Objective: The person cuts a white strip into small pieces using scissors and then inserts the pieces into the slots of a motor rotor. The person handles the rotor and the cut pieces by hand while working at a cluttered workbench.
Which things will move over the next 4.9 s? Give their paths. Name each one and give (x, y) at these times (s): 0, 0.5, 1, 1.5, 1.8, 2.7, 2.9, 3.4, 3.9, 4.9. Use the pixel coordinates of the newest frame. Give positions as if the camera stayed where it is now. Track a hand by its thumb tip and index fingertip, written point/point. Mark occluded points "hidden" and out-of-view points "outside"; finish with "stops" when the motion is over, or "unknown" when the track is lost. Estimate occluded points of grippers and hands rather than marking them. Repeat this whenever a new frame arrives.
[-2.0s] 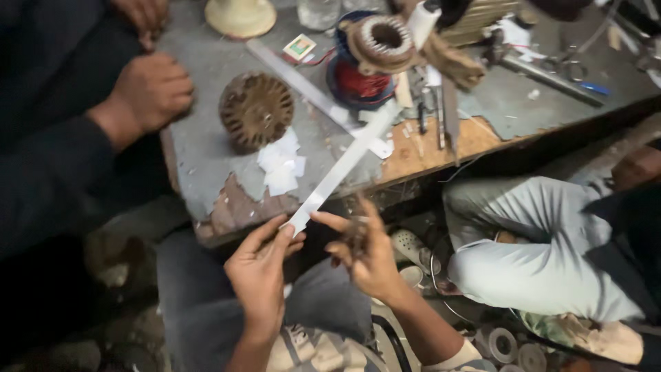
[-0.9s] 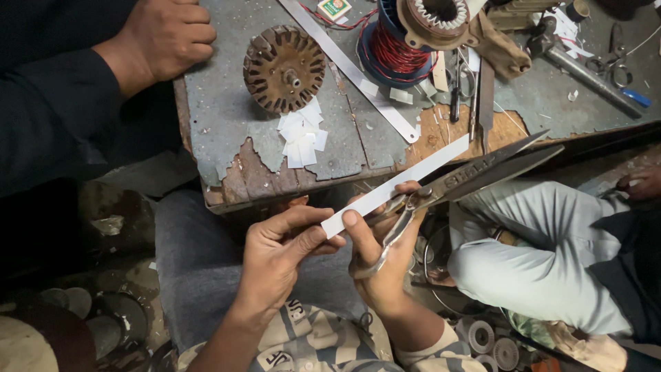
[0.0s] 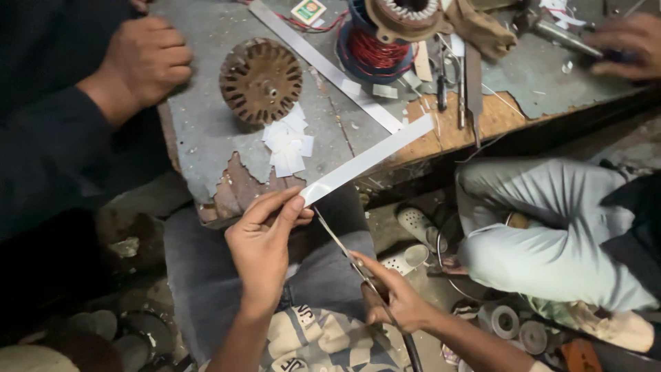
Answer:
large metal scissors: (356, 266) (373, 252) (388, 250) (441, 183) (408, 195) (487, 216) (491, 220) (479, 222) (422, 277) (415, 274)
white paper strip: (367, 160) (380, 160) (393, 156) (393, 156) (384, 177) (451, 206) (453, 210) (457, 206) (422, 193) (446, 191)
small white paper piece: hidden hidden (346, 197) (348, 217) hidden hidden hidden hidden hidden (390, 232)
left hand: (297, 202)/(296, 188) (328, 202)/(326, 190) (339, 198)/(336, 186) (340, 220)/(340, 208) (354, 220)/(352, 209) (409, 254)/(409, 237) (410, 258)/(410, 241) (414, 250)/(403, 224) (376, 231)/(371, 218) (386, 235)/(382, 223)
right hand: (368, 323)/(352, 251) (379, 294)/(352, 232) (392, 281)/(371, 230) (415, 199)/(454, 152) (395, 225)/(423, 172) (428, 241)/(465, 209) (435, 244)/(469, 210) (423, 238)/(462, 212) (425, 324)/(411, 257) (422, 308)/(401, 257)

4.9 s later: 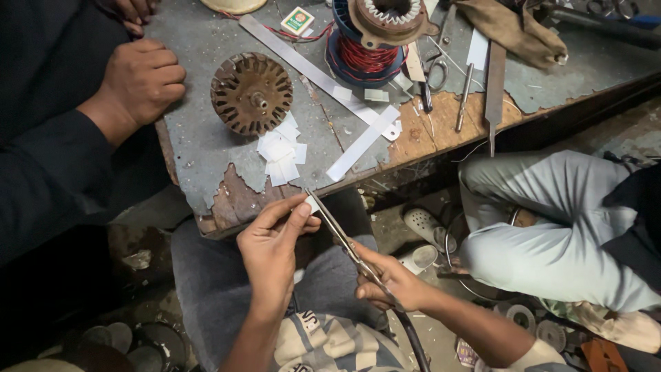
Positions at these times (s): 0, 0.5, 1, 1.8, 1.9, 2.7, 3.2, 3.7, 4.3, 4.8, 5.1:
large metal scissors: (356, 258) (392, 171) (357, 238) (430, 187) (433, 189) (429, 187) (374, 259) (366, 250) (390, 204) (375, 160) (397, 203)
white paper strip: (364, 143) (364, 143) (400, 190) (393, 189) (391, 189) (396, 181) (373, 173) (372, 166) (354, 147) (334, 170) (325, 179)
small white paper piece: (311, 205) hidden hidden hidden hidden hidden hidden hidden hidden (305, 219) (309, 215)
left hand: (304, 208)/(303, 195) (271, 189)/(269, 173) (330, 244)/(333, 219) (331, 228)/(337, 210) (333, 229)/(338, 211) (341, 215)/(339, 199) (320, 205)/(318, 192) (320, 199)/(320, 189) (294, 168)/(292, 153) (291, 225)/(297, 211) (297, 217)/(294, 203)
right hand: (359, 296)/(345, 240) (375, 196)/(409, 141) (373, 229)/(367, 199) (360, 208)/(405, 175) (361, 212)/(405, 178) (361, 215)/(406, 176) (391, 319)/(367, 247) (374, 294)/(349, 231) (376, 247)/(382, 181) (353, 192)/(383, 131) (356, 223)/(387, 173)

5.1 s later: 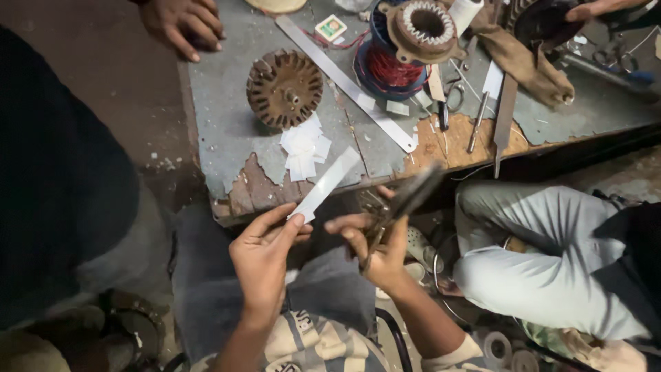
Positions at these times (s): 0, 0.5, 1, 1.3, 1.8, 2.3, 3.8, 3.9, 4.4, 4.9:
large metal scissors: (388, 215) (423, 192) (445, 189) (448, 198) (376, 260) (368, 249) (392, 208) (409, 207) (428, 185) (429, 183)
white paper strip: (325, 186) (374, 199) (393, 201) (397, 199) (375, 171) (377, 172) (338, 186) (345, 188) (367, 200) (369, 206)
small white paper piece: (307, 217) hidden hidden hidden hidden hidden hidden (327, 204) hidden hidden
left hand: (296, 218)/(294, 205) (330, 227)/(338, 207) (349, 227)/(356, 210) (359, 218)/(356, 189) (338, 184)/(338, 172) (341, 188)/(342, 179) (312, 205)/(307, 190) (317, 208)/(312, 193) (332, 221)/(338, 202) (331, 226)/(338, 214)
right hand: (349, 229)/(382, 186) (357, 211)/(404, 182) (373, 219)/(421, 178) (376, 213)/(429, 185) (367, 310)/(370, 242) (372, 284)/(355, 230) (356, 220)/(385, 175) (359, 218)/(393, 189) (357, 205)/(405, 174) (356, 213)/(401, 177)

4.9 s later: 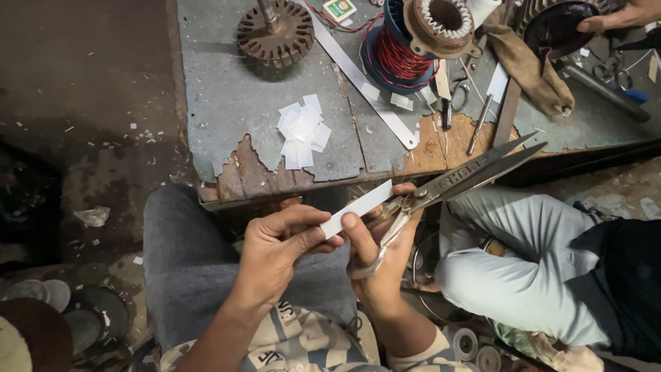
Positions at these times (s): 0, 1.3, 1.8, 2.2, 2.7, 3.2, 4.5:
large metal scissors: (419, 196) (397, 205) (397, 81) (380, 71) (390, 57) stops
white paper strip: (356, 209) (349, 207) (379, 116) stops
brown slotted motor rotor: (275, 34) (275, 34) (275, 34) (275, 34) (275, 34) (262, 18) outside
left hand: (319, 230)/(327, 218) (313, 225)/(316, 210) (321, 279)/(324, 272) unknown
right hand: (345, 220)/(392, 187) (340, 215)/(380, 193) (399, 122)/(420, 72) (394, 111)/(410, 72) (286, 87)/(271, 57) (327, 88)/(313, 46) (322, 66)/(322, 47)

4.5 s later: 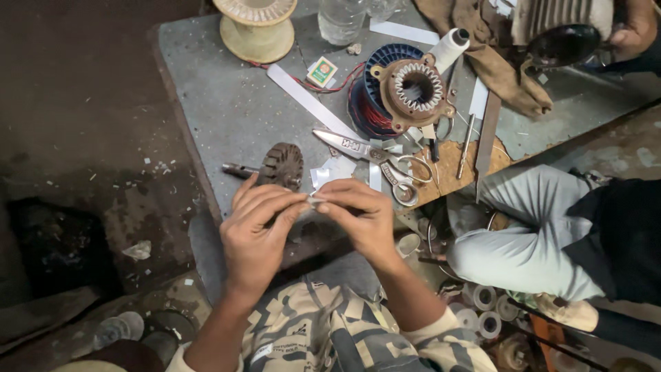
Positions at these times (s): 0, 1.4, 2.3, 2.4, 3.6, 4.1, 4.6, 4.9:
brown slotted motor rotor: (281, 168) (283, 166) (287, 185) (287, 186) (304, 175) (304, 175) (296, 174) (293, 172)
small white paper piece: (313, 198) (286, 169) hidden hidden hidden hidden hidden hidden
small white paper piece: hidden hidden hidden hidden (339, 169) (302, 196) (320, 160) (301, 154)
left hand: (303, 205)/(297, 194) (275, 188)/(262, 166) (281, 178)/(254, 164) (279, 179)/(251, 166) (290, 199)/(281, 185) (297, 203)/(291, 193) (282, 184)/(264, 162) (284, 174)/(273, 147)
right hand: (324, 208)/(321, 195) (293, 176)/(292, 158) (358, 177)/(354, 169) (355, 178)/(353, 171) (340, 182)/(340, 166) (317, 206)/(313, 191) (328, 170)/(329, 155) (310, 162)/(310, 155)

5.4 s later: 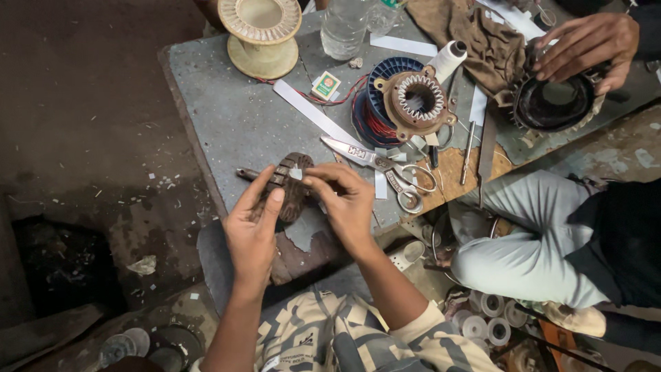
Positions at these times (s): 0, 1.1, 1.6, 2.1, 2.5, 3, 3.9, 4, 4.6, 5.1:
small white paper piece: (295, 174) (292, 177) (294, 175) (300, 162) (300, 162) (301, 159) (303, 160) (302, 160) (303, 175) (304, 173)
small white paper piece: hidden hidden hidden (327, 209) (305, 224) (291, 175) hidden hidden hidden hidden
left hand: (279, 193)/(270, 168) (290, 186)/(265, 169) (290, 184)/(267, 167) (311, 215)/(303, 202) (299, 224)/(297, 218) (281, 187)/(269, 165) (289, 193)/(268, 170) (287, 193)/(268, 170) (290, 183)/(264, 167) (291, 183)/(263, 165)
right hand: (304, 180)/(308, 168) (349, 188)/(350, 178) (345, 185)/(343, 166) (343, 199)/(340, 190) (320, 237)/(312, 219) (300, 177)/(300, 165) (299, 191)/(297, 172) (299, 193)/(297, 172) (360, 211)/(358, 195) (368, 221)/(347, 209)

